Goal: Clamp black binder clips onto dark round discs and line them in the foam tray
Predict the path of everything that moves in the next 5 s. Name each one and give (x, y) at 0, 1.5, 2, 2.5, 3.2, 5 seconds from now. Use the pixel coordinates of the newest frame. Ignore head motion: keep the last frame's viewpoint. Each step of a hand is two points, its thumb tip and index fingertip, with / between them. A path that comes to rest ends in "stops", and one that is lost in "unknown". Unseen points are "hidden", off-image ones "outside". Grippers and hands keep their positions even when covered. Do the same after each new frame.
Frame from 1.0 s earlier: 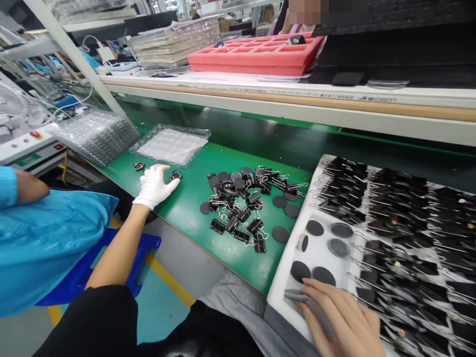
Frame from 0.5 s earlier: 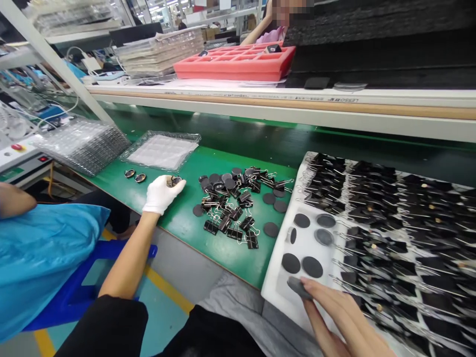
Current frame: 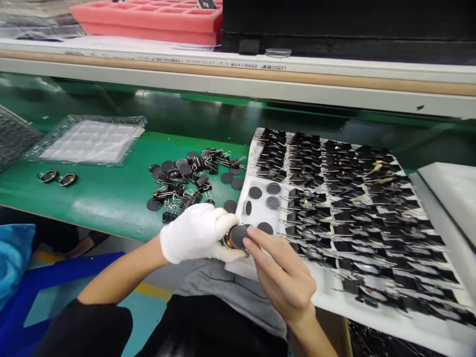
round metal-rimmed watch case: (229, 239) (241, 240) (243, 230) (245, 242) (233, 234) hidden
dark round disc: (239, 236) hidden hidden (248, 242) (235, 234) hidden
black binder clip: hidden hidden hidden (208, 225) (219, 223) hidden
left hand: (246, 250)/(231, 225) (264, 262)/(252, 240) (270, 227)/(248, 231) (202, 174)/(215, 215) (207, 175)/(220, 213) (254, 254)/(245, 229)

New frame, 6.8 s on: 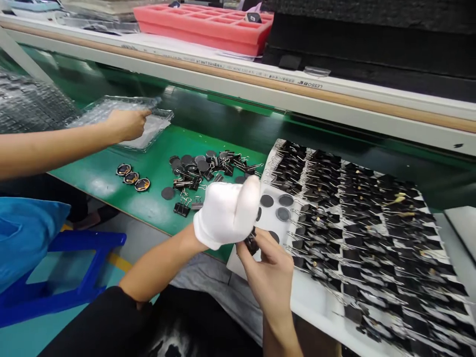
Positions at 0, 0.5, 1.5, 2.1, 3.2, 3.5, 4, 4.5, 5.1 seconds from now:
round metal-rimmed watch case: (251, 243) (256, 242) (323, 287) (318, 289) hidden hidden hidden hidden hidden
dark round disc: (253, 243) (258, 242) (325, 288) (320, 289) hidden hidden hidden hidden hidden
black binder clip: (251, 248) (252, 249) (341, 298) (335, 298) hidden hidden hidden hidden hidden
black binder clip: (251, 235) (257, 233) (309, 278) hidden hidden hidden hidden hidden hidden
dark round disc: (273, 237) (273, 237) (273, 237) (273, 237) hidden hidden (251, 246) (250, 254) (266, 247)
right hand: (240, 238)/(236, 235) (244, 239)/(244, 251) (284, 316)/(294, 311) (304, 306)/(305, 292) (244, 231)/(249, 227) (240, 228)/(245, 217) (237, 246)/(244, 231) (250, 269)/(249, 253) (270, 247)/(278, 228)

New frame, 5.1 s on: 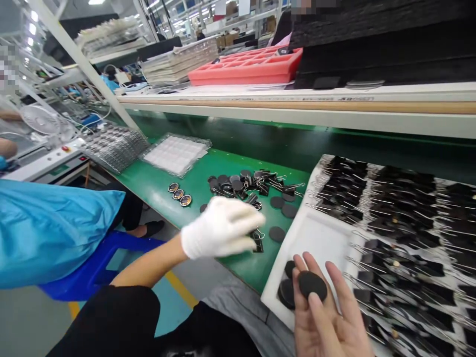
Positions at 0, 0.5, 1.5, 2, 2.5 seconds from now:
round metal-rimmed watch case: (186, 200) (191, 198) (206, 197) (201, 178) (251, 185)
left hand: (258, 243)/(262, 222) (190, 205)/(193, 194) (211, 204)/(213, 186) (203, 176)/(205, 168) (249, 178)/(258, 171)

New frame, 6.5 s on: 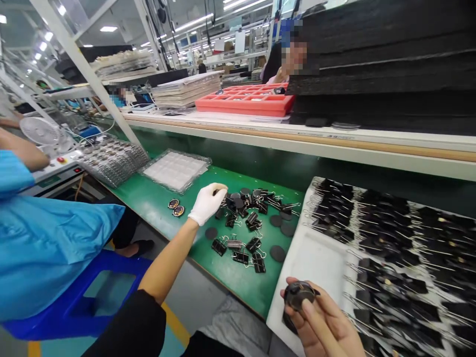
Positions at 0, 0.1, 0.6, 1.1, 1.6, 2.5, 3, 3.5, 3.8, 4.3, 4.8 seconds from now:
dark round disc: (301, 299) (301, 302) (284, 304) (287, 307) (281, 315) (293, 284) (295, 268) (299, 271) (296, 268) (296, 265) (295, 275)
round metal-rimmed watch case: (297, 295) (297, 298) (282, 305) (286, 308) (280, 316) (294, 286) (296, 269) (301, 271) (298, 268) (295, 265) (294, 276)
black binder clip: hidden hidden (219, 179) (239, 231) (285, 286) (296, 266) (300, 247) (301, 247) (303, 244) (310, 259) (302, 270)
left hand: (223, 191)/(226, 191) (226, 187)/(228, 188) (220, 168)/(220, 174) (236, 224)/(238, 215) (267, 267)/(276, 267) (291, 233)/(289, 255) (294, 210)/(287, 240) (294, 207)/(286, 240) (296, 209)/(287, 240) (259, 216)/(259, 218) (278, 255)/(281, 258)
right hand: (302, 302)/(294, 285) (303, 307)/(296, 287) (288, 310)/(282, 296) (288, 313)/(282, 296) (286, 321)/(283, 304) (294, 294)/(292, 281) (295, 275)/(296, 257) (293, 274)/(303, 255) (289, 268)/(299, 251) (300, 266)/(302, 254) (290, 274)/(305, 271)

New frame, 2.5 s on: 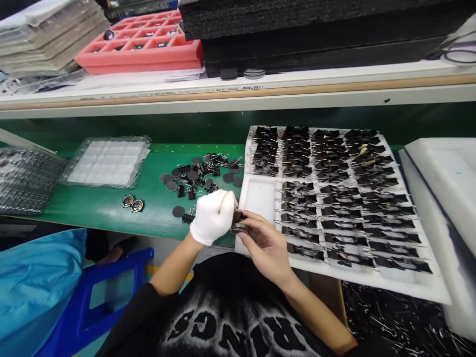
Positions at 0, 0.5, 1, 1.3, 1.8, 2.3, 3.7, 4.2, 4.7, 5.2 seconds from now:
dark round disc: (239, 227) (241, 214) (243, 215) (242, 214) (241, 212) (242, 218) (250, 227) (254, 217) (257, 228) (266, 178)
round metal-rimmed watch case: (239, 229) (241, 215) (243, 216) (242, 215) (240, 214) (241, 220) (249, 228) (254, 219) (256, 229) (266, 179)
black binder clip: (237, 216) (236, 204) (237, 203) (238, 200) (248, 206) (246, 214) (261, 222) (266, 211) (268, 226) (274, 178)
black binder clip: hidden hidden hidden hidden hidden hidden (241, 218) (241, 225) (244, 226) (258, 177)
left hand: (230, 194)/(235, 208) (229, 175)/(230, 199) (229, 172)/(230, 198) (230, 173)/(232, 198) (205, 189)/(208, 189) (228, 211)/(231, 212) (229, 227)/(213, 226) (228, 232)/(213, 236) (236, 214)/(228, 247) (253, 183)/(247, 183)
right hand: (242, 232)/(238, 226) (242, 219)/(240, 206) (241, 219)/(244, 203) (237, 216)/(242, 201) (242, 213)/(245, 202) (238, 220)/(249, 212) (248, 228)/(249, 218) (251, 214)/(252, 215) (250, 231)/(251, 221) (251, 243)/(250, 226)

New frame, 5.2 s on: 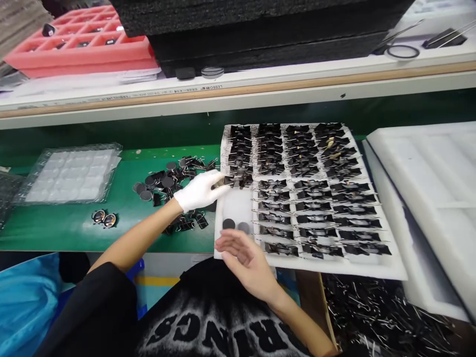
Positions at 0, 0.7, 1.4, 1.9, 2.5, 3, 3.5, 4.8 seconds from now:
round metal-rimmed watch case: (110, 220) (110, 220) (117, 223) (139, 211) (125, 213) (206, 225) (213, 228) (226, 221)
dark round disc: (228, 225) (228, 228) (224, 234) (211, 230) (204, 238) (209, 226) (216, 225) (229, 218)
black binder clip: hidden hidden hidden hidden hidden hidden (169, 225) (213, 230)
left hand: (227, 187)/(222, 187) (198, 192)/(195, 178) (126, 218)/(116, 219) (146, 215)/(139, 199) (142, 215)/(126, 196) (203, 234)/(209, 212) (173, 216)/(170, 216) (203, 239)/(187, 246)
right hand: (224, 252)/(222, 234) (234, 249)/(219, 237) (223, 239)/(222, 235) (212, 232)/(213, 224) (205, 240)/(206, 231) (201, 232)/(206, 218) (210, 229)/(213, 220) (224, 220)/(226, 217)

